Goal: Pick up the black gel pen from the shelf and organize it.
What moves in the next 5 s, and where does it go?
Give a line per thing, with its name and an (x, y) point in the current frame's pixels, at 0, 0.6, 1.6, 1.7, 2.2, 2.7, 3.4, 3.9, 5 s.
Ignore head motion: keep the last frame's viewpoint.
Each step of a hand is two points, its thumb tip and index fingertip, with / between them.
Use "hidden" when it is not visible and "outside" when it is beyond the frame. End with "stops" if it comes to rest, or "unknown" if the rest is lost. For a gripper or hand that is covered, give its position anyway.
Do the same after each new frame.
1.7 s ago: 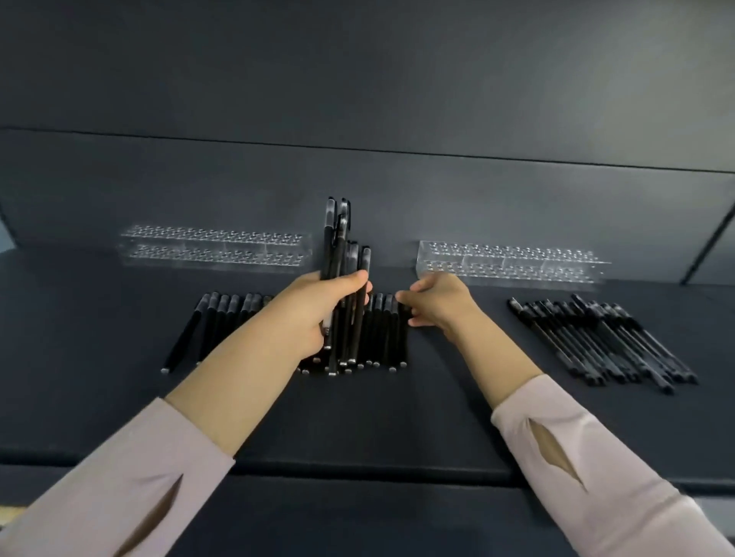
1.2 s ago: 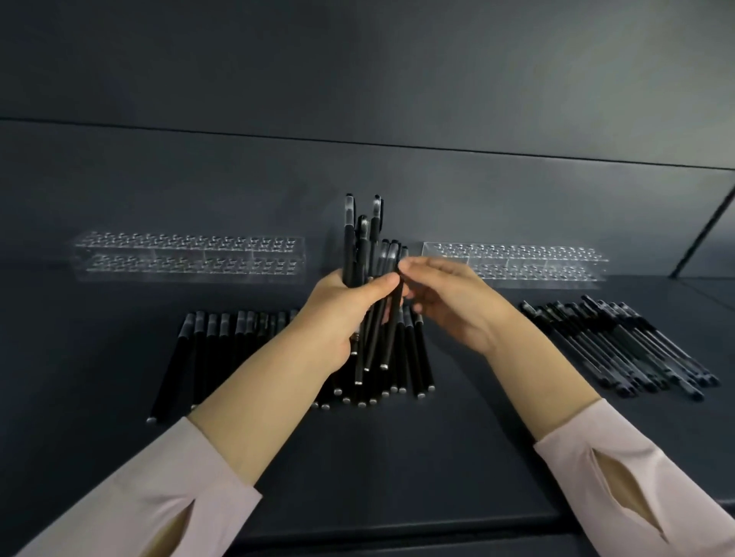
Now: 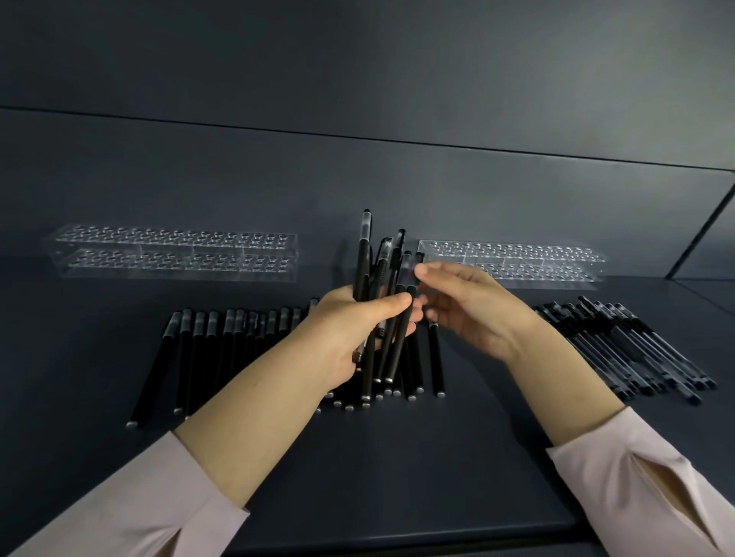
bunch of black gel pens: (378, 304) (359, 300) (364, 288) (367, 288) (391, 286) (552, 293) (602, 287) (627, 297) (333, 262)
black gel pen: (404, 318) (439, 350) (434, 350) (434, 350) (434, 350) hidden hidden hidden hidden
black gel pen: hidden (382, 308) (455, 326) (454, 344) (449, 352) hidden hidden hidden hidden
clear-barrel gel pen: hidden hidden (388, 266) (391, 270) (429, 271) (662, 267) (656, 350) (714, 343) hidden
black gel pen: hidden hidden hidden hidden hidden hidden (656, 302) (684, 313) (409, 302)
left hand: (411, 298)/(414, 296) (389, 290)/(395, 294) (394, 280)/(396, 286) (396, 282)/(397, 286) (424, 287)/(427, 289) (568, 282)/(579, 283) (620, 286)/(623, 282) (647, 297)/(644, 290) (348, 264)/(361, 255)
right hand: (412, 268)/(405, 276) (425, 308)/(428, 301) (443, 284)/(445, 297) (433, 302)/(437, 304) (443, 239)/(431, 253) (673, 247)/(672, 221) (646, 329)/(623, 292) (668, 276)/(639, 275) (400, 258)/(402, 235)

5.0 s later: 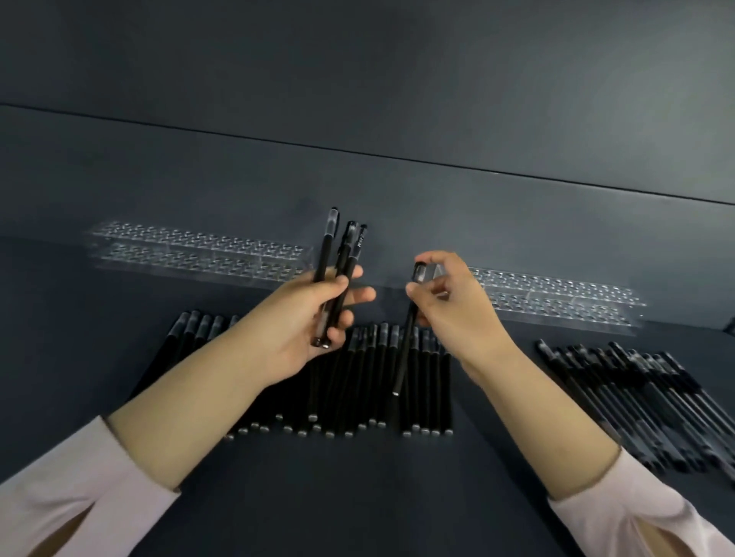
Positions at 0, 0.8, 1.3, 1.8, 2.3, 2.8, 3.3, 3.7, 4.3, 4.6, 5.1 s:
bunch of black gel pens: (336, 279) (357, 294) (356, 299) (375, 309) (363, 301) (368, 309) (393, 307) hidden hidden hidden hidden
black gel pen: (408, 330) (403, 371) (401, 388) (403, 387) (403, 387) (403, 387) (403, 387) (403, 387) (403, 387) hidden hidden
black gel pen: (346, 284) (366, 297) (365, 302) (387, 318) (473, 372) (455, 381) (458, 382) (458, 382) (458, 382) hidden hidden
black gel pen: hidden hidden hidden hidden (362, 286) (379, 294) (409, 308) (470, 285) (469, 378) (483, 392) hidden
clear-barrel gel pen: hidden hidden hidden hidden (364, 310) (364, 316) (394, 300) (389, 316) (393, 311) (490, 321) outside
left hand: (352, 282)/(367, 274) (370, 294)/(385, 294) (369, 297)/(385, 298) (388, 313)/(406, 312) (375, 308)/(393, 311) (381, 315)/(401, 319) (404, 326)/(426, 337) (389, 305)/(410, 327) (390, 313)/(409, 305) (481, 326)/(478, 319) (612, 380)/(587, 347)
right hand: (408, 281)/(412, 257) (409, 319)/(397, 322) (385, 348)/(388, 343) (415, 274)/(405, 277) (455, 325)/(463, 319) (443, 339)/(450, 329) (421, 282)/(412, 288) (481, 262)/(481, 268) (456, 322)/(461, 324) (486, 279)/(481, 278) (712, 360)/(712, 368)

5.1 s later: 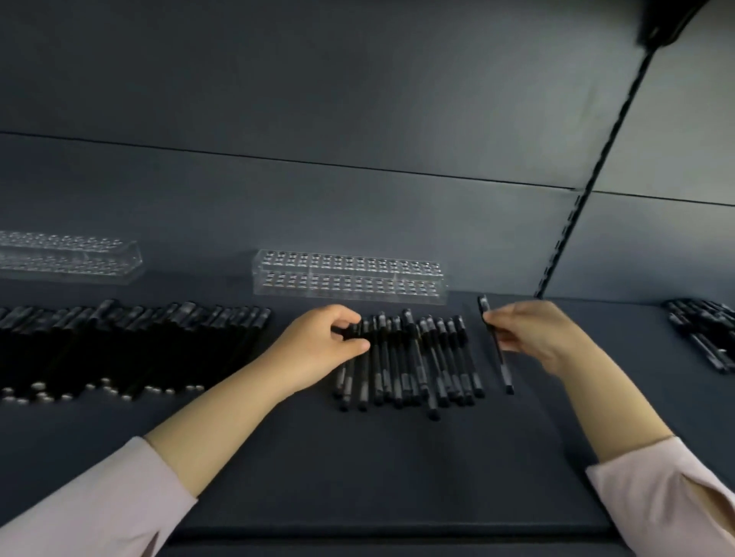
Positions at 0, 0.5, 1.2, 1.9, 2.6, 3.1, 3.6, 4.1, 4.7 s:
clear-barrel gel pen: (496, 345) (482, 357) (496, 366) hidden hidden hidden hidden hidden hidden
bunch of mixed gel pens: hidden hidden hidden (712, 341) (699, 344) (710, 336) (725, 334) (715, 341) (674, 351)
left hand: (368, 338)/(363, 312) (367, 346)/(361, 328) (548, 331)/(532, 306) outside/(675, 313) outside/(680, 341) (725, 345)/(705, 341) (725, 344)/(723, 340) (723, 352)/(709, 338) (701, 361)/(688, 364)
right hand: (482, 317)/(483, 324) (466, 330)/(475, 328) (689, 337)/(688, 322) outside outside outside outside outside outside

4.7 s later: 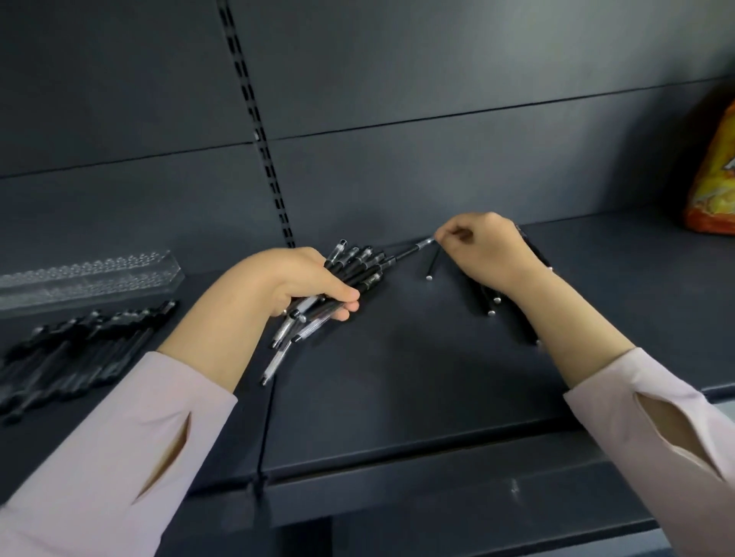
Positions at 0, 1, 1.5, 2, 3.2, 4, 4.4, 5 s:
bunch of mixed gel pens: (327, 296) outside outside outside outside outside outside outside
clear-barrel gel pen: hidden outside (176, 335) (153, 341) (85, 350) stops
left hand: (356, 300)/(351, 306) outside outside outside outside outside outside outside
right hand: (442, 234)/(435, 242) outside (177, 284)/(172, 285) (149, 288)/(155, 296) outside outside outside outside

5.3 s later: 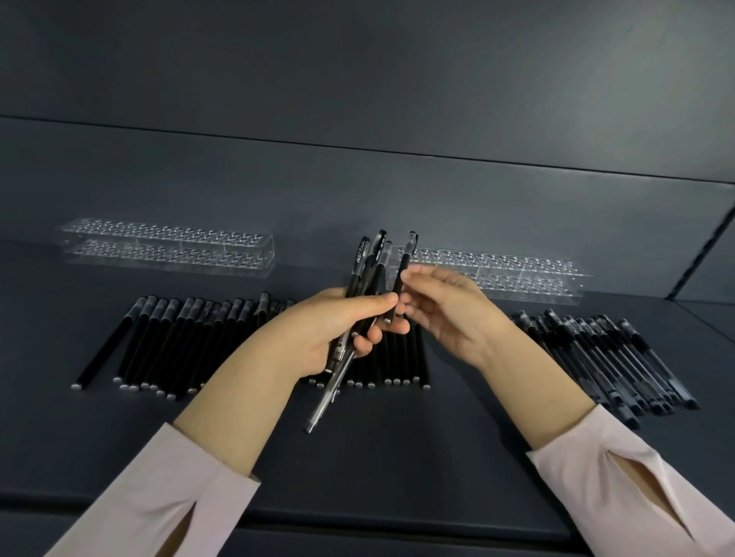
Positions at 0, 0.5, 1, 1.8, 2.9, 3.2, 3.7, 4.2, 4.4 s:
bunch of mixed gel pens: (355, 310) (336, 311) (321, 302) (338, 316) (372, 273) (523, 276) (600, 300) (613, 300) (622, 305)
black gel pen: (401, 276) (418, 290) (393, 342) hidden hidden hidden hidden hidden hidden
black gel pen: hidden hidden (345, 266) (452, 263) (421, 361) hidden hidden hidden hidden
clear-barrel gel pen: hidden hidden hidden hidden (401, 295) (618, 305) (705, 370) (732, 374) (732, 374)
clear-barrel gel pen: hidden hidden hidden hidden hidden (537, 290) (611, 306) (629, 308) (651, 316)
left hand: (399, 299)/(404, 311) (368, 298)/(374, 301) (355, 283)/(365, 289) (370, 296)/(377, 304) (392, 253)/(404, 235) (557, 269)/(562, 253) (625, 293)/(633, 291) (639, 287)/(636, 280) (652, 289)/(645, 281)
right hand: (399, 274)/(400, 268) (413, 289)/(427, 245) (380, 333)/(393, 284) (455, 248)/(458, 250) (400, 326)/(399, 319) (589, 337)/(591, 329) (676, 373)/(674, 360) (682, 337)/(672, 341) (677, 356)/(663, 347)

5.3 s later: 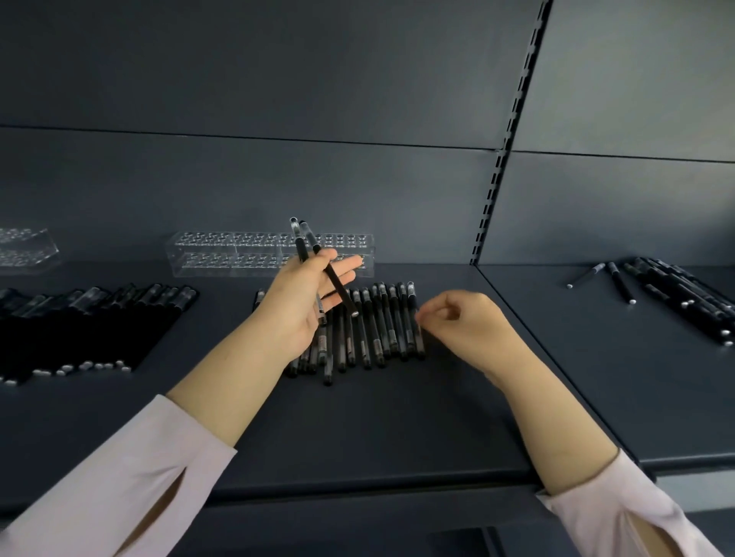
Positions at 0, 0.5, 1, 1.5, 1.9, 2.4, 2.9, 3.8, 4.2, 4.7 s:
bunch of mixed gel pens: (318, 270) (152, 260) hidden hidden hidden hidden hidden hidden hidden hidden
black gel pen: (330, 270) (165, 262) outside hidden hidden hidden hidden hidden hidden hidden
clear-barrel gel pen: (308, 271) (144, 266) outside outside (192, 257) (426, 322) (429, 320) hidden hidden hidden
handful of black gel pens: hidden hidden hidden hidden hidden hidden hidden (625, 277) (653, 291) (640, 309)
left hand: (326, 255)/(338, 251) (161, 236)/(190, 237) outside outside (100, 273)/(119, 257) (268, 304)/(273, 296) (335, 281)/(336, 270) (637, 272)/(604, 259) (678, 281)/(624, 275) (678, 288)/(612, 271)
right hand: (418, 314)/(418, 315) (167, 300)/(169, 295) outside outside (196, 304)/(192, 298) (425, 327)/(434, 319) (465, 293)/(475, 283) (694, 265)/(688, 274) (685, 262)/(680, 272) (711, 255)/(720, 276)

